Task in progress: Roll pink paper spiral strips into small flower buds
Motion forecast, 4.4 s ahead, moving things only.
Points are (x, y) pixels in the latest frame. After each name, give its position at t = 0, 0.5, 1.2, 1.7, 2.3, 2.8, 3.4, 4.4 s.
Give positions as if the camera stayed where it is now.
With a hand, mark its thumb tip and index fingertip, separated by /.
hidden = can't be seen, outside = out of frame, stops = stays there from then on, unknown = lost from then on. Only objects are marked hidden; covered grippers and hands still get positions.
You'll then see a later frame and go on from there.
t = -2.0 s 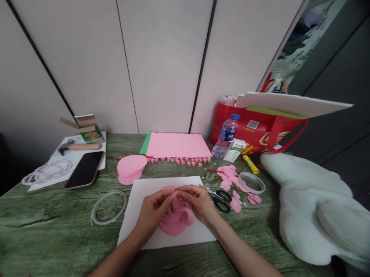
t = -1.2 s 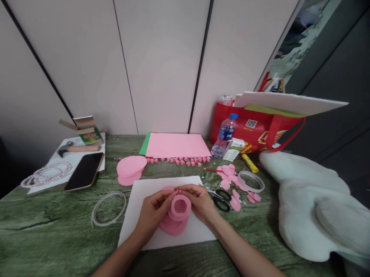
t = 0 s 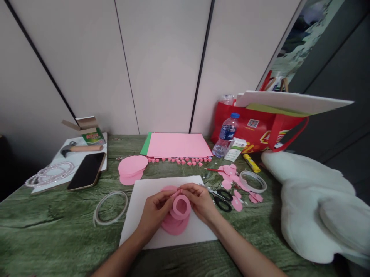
left hand: (177, 198)/(180, 193) (178, 199)/(181, 195) (178, 200)/(180, 194) (180, 203)/(180, 195) (181, 206)/(180, 194) (181, 205)/(179, 194) stops

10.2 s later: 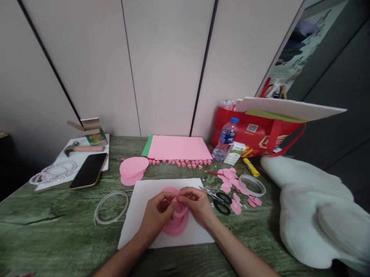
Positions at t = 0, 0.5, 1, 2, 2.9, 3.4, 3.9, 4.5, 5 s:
pink paper spiral strip: (179, 205) (177, 203) (177, 202) (178, 202) (176, 204) (176, 196) (178, 200) stops
left hand: (179, 202)/(179, 199) (177, 200)/(177, 198) (177, 198)/(177, 197) (177, 199)/(177, 196) (178, 201)/(177, 201) (173, 196)/(172, 193) (178, 203)/(176, 194) (176, 203)/(177, 201) (175, 201)/(176, 199)
right hand: (179, 200)/(180, 195) (179, 197)/(177, 193) (180, 196)/(176, 191) (180, 198)/(177, 193) (176, 206)/(178, 198) (176, 202)/(177, 190) (181, 197)/(184, 187) (179, 200)/(180, 192) (177, 200)/(177, 197)

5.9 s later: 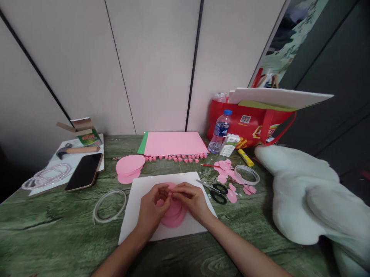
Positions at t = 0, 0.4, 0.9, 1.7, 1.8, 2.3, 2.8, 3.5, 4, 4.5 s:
left hand: (172, 197)/(170, 187) (173, 197)/(171, 187) (170, 199)/(172, 190) (171, 199)/(173, 188) (171, 198)/(172, 187) (172, 197)/(174, 195) (173, 197)/(174, 193) stops
right hand: (174, 195)/(171, 191) (174, 194)/(171, 192) (176, 198)/(167, 195) (175, 199)/(172, 199) (175, 197)/(173, 197) (175, 197)/(171, 194) (176, 196)/(171, 195) (176, 194)/(169, 192) (177, 195)/(169, 191) (177, 194)/(170, 189)

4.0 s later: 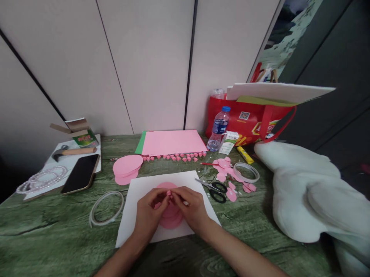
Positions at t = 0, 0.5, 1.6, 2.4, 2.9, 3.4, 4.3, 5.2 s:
pink paper spiral strip: (169, 194) (169, 193) (171, 195) (171, 195) (171, 196) (171, 195) (173, 195) (134, 175)
left hand: (170, 196)/(172, 192) (171, 197)/(172, 192) (171, 199)/(174, 195) (172, 199)/(172, 195) (172, 199)/(173, 195) (171, 201)/(173, 193) (169, 201)/(175, 194) (135, 179)/(137, 171)
right hand: (174, 195)/(167, 192) (175, 195)/(167, 190) (175, 196)/(172, 196) (176, 196)/(172, 196) (175, 198)/(170, 196) (175, 197)/(171, 197) (173, 197)/(170, 198) (143, 203)/(133, 207)

